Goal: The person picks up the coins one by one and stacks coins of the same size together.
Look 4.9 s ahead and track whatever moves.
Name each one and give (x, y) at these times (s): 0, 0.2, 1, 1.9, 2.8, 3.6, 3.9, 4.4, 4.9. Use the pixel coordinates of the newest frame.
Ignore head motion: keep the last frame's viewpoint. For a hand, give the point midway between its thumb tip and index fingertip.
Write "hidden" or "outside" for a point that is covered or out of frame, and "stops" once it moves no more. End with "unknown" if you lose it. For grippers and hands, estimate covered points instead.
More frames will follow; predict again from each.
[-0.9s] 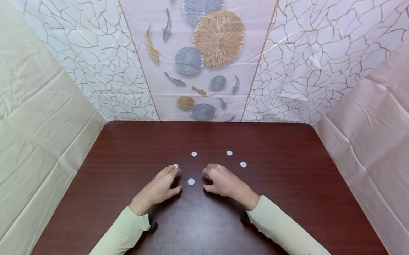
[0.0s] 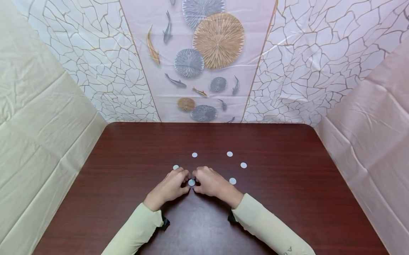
right hand: (200, 184) (200, 184) (199, 184) (203, 188) (225, 181) (238, 180) stops

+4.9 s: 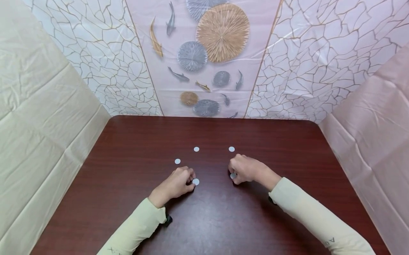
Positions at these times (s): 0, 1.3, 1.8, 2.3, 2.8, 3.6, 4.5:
large silver coin: (233, 176) (231, 175) (221, 176) (213, 177) (203, 180) (196, 182) (196, 182)
right hand: (240, 176) (235, 175) (226, 175) (218, 177) (208, 180) (204, 183) (203, 183)

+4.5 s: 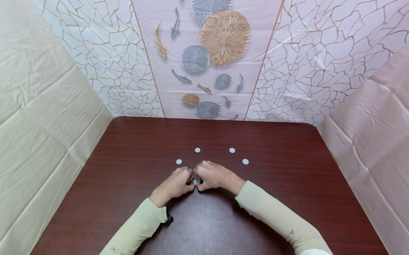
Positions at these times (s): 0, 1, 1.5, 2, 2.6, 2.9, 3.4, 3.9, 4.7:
right hand: (204, 182) (204, 182) (205, 182) (206, 182) (217, 178) (227, 175) (243, 168) (250, 164) (250, 162)

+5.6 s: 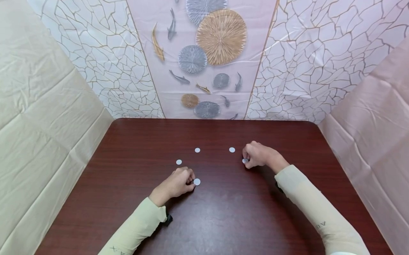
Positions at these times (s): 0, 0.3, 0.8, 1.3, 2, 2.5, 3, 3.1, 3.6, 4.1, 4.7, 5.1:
medium silver coin: (245, 161) (245, 161) (245, 160) (245, 162) (249, 167) (252, 171) (253, 175) (252, 176) (254, 180) stops
right hand: (250, 161) (250, 161) (250, 162) (251, 164) (255, 167) (257, 171) (258, 176) (258, 177) (259, 181) stops

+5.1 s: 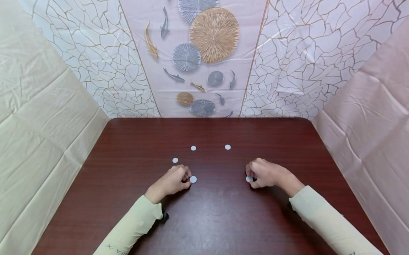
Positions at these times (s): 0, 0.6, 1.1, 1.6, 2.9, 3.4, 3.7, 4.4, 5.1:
left hand: (194, 180) (192, 175) (202, 162) (218, 150) (230, 147) (230, 148) stops

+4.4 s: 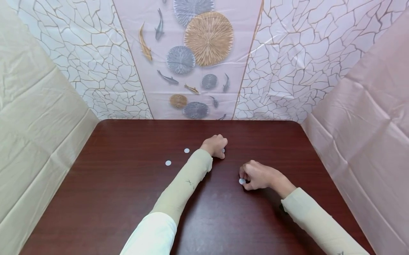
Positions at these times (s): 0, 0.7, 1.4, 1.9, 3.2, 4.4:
medium silver coin: (223, 150) (224, 150) (226, 149) (227, 153) (233, 175) (238, 180)
left hand: (226, 151) (226, 151) (229, 150) (230, 154) (236, 177) (240, 182)

